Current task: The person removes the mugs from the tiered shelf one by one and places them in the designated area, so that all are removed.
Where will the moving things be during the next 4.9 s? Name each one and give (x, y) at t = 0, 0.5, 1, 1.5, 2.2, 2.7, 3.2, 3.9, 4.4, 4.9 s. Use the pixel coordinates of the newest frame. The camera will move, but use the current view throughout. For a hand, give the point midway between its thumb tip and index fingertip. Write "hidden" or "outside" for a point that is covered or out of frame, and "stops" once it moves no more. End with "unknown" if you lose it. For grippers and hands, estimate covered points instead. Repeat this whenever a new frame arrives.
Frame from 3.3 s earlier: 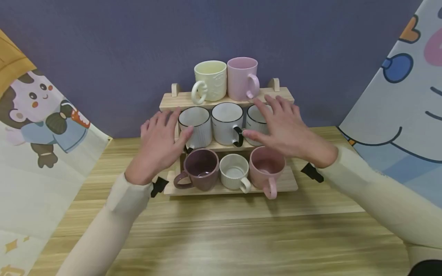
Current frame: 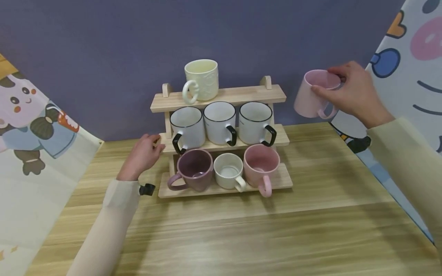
tall light pink mug: (316, 94) (308, 111) (297, 119) (290, 123) (285, 123) (283, 121) stops
left hand: (162, 140) (161, 140) (162, 140) (162, 141) (162, 140) (163, 140) (162, 140) (162, 140) (161, 139) (155, 101)
right hand: (327, 78) (314, 101) (301, 110) (293, 114) (290, 117) (289, 115) (292, 120) (281, 131) stops

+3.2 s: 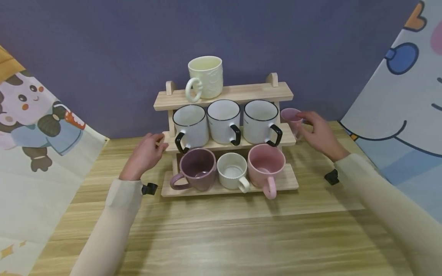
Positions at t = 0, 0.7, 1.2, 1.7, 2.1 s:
left hand: (165, 139) (165, 139) (164, 138) (157, 99) (180, 74)
right hand: (299, 120) (287, 131) stops

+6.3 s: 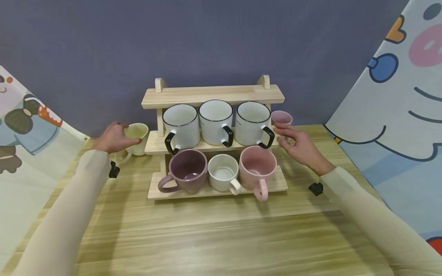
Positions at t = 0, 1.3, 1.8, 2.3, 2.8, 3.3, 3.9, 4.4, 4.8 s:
white mug with black rim and handle: (182, 126) (182, 126) (182, 126) (182, 126) (182, 125) (182, 126) (162, 122) (127, 133) (117, 143)
left hand: (134, 134) (127, 125) (145, 119) (181, 115) (184, 114) (185, 114) (162, 110) (126, 121) (113, 133)

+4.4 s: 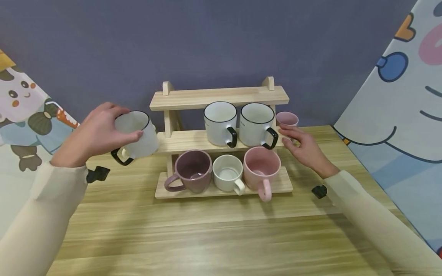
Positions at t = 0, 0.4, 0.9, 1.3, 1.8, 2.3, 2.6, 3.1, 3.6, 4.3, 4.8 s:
white mug with black rim and handle: (137, 134) (128, 143) (131, 157) (139, 162) (141, 164) (141, 162) (139, 161) (138, 157) stops
left hand: (135, 123) (124, 133) (129, 150) (138, 156) (140, 158) (140, 155) (138, 154) (135, 151) (134, 150) (144, 137) (168, 123)

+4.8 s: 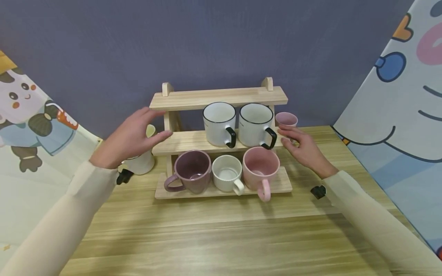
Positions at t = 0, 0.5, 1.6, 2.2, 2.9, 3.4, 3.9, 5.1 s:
white mug with black rim and handle: (220, 123) (220, 123) (215, 120) (166, 118) (129, 156) (127, 181) (131, 187) (131, 183)
left hand: (168, 123) (207, 113) (216, 113) (167, 102) (126, 147) (126, 175) (130, 181) (128, 177)

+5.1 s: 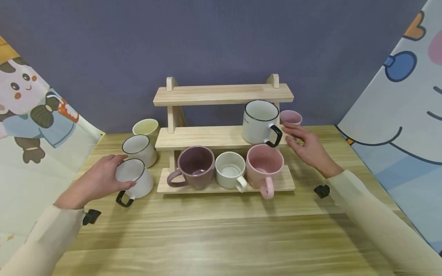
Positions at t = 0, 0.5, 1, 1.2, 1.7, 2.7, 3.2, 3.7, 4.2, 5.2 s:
white mug with black rim and handle: (260, 122) (260, 122) (260, 122) (260, 122) (260, 122) (260, 122) (260, 122) (293, 119) (323, 142) (294, 147)
left hand: (130, 172) (125, 167) (125, 167) (131, 162) (154, 147) (162, 143) stops
right hand: (287, 133) (287, 133) (287, 133) (287, 133) (287, 133) (273, 111) (263, 112) (302, 106) (328, 134) (297, 140)

